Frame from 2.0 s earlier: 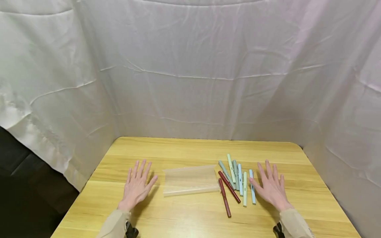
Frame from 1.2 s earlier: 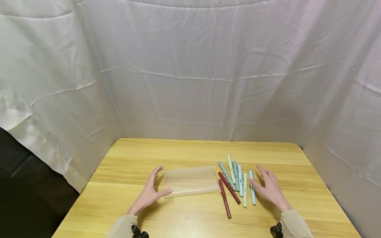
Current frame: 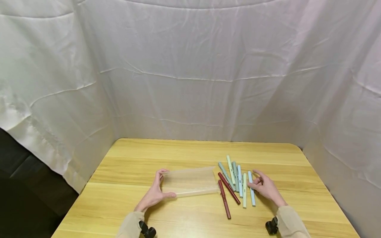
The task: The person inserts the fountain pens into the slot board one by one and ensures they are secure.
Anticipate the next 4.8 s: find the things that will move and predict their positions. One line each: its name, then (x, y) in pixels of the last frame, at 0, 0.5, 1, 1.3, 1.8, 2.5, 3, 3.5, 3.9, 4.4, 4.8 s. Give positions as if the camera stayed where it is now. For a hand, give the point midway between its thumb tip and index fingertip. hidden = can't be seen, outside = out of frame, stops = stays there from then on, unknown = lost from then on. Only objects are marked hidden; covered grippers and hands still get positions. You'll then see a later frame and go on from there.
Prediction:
light blue fountain pen: (252, 189) (252, 189) (252, 189) (252, 189) (255, 187) (250, 185) (243, 181) (232, 176) (225, 170) (218, 172) (214, 174)
right hand: (251, 178) (250, 177) (249, 177) (250, 178) (252, 174) (251, 170) (242, 169) (233, 166) (228, 161) (219, 161) (214, 165)

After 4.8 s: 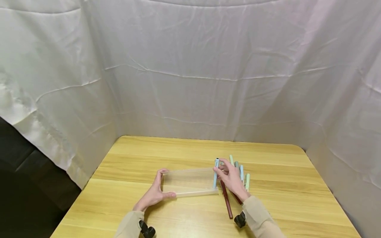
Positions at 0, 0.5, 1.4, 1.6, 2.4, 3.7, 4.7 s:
right hand: (216, 164) (215, 164) (212, 165) (212, 165) (220, 167) (248, 178) (247, 180)

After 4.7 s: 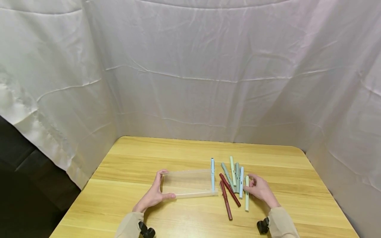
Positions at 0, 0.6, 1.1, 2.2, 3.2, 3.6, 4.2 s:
pale green fountain pen: (247, 193) (247, 194) (248, 193) (249, 191) (233, 180) (227, 176) (218, 174)
right hand: (247, 182) (247, 182) (248, 182) (249, 178) (236, 168) (230, 165) (221, 163)

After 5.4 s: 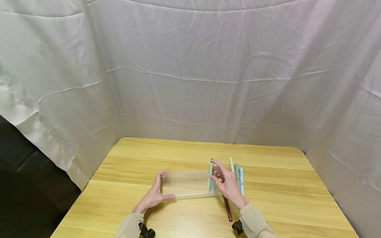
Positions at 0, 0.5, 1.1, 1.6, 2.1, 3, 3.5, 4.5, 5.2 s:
right hand: (211, 169) (209, 171) (209, 170) (208, 167) (207, 166) (208, 166) (226, 167) (245, 172) (243, 172)

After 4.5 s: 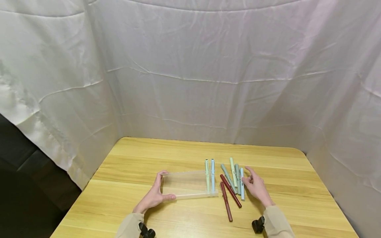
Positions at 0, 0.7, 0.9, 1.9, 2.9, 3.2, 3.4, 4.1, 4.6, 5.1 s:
right hand: (245, 173) (244, 173) (243, 173) (243, 175) (242, 176) (242, 177) (243, 177) (244, 176) (242, 172) (236, 170)

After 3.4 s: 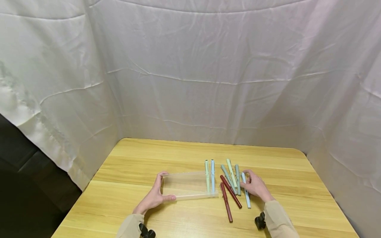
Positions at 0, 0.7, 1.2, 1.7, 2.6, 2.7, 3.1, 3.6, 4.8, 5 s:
light blue fountain pen: (246, 190) (246, 189) (243, 185) (236, 182) (221, 178) (219, 178) (213, 178) (210, 177) (204, 179) (203, 179)
right hand: (243, 178) (244, 176) (242, 172) (236, 171) (222, 167) (221, 167) (216, 167) (213, 167) (204, 172) (203, 173)

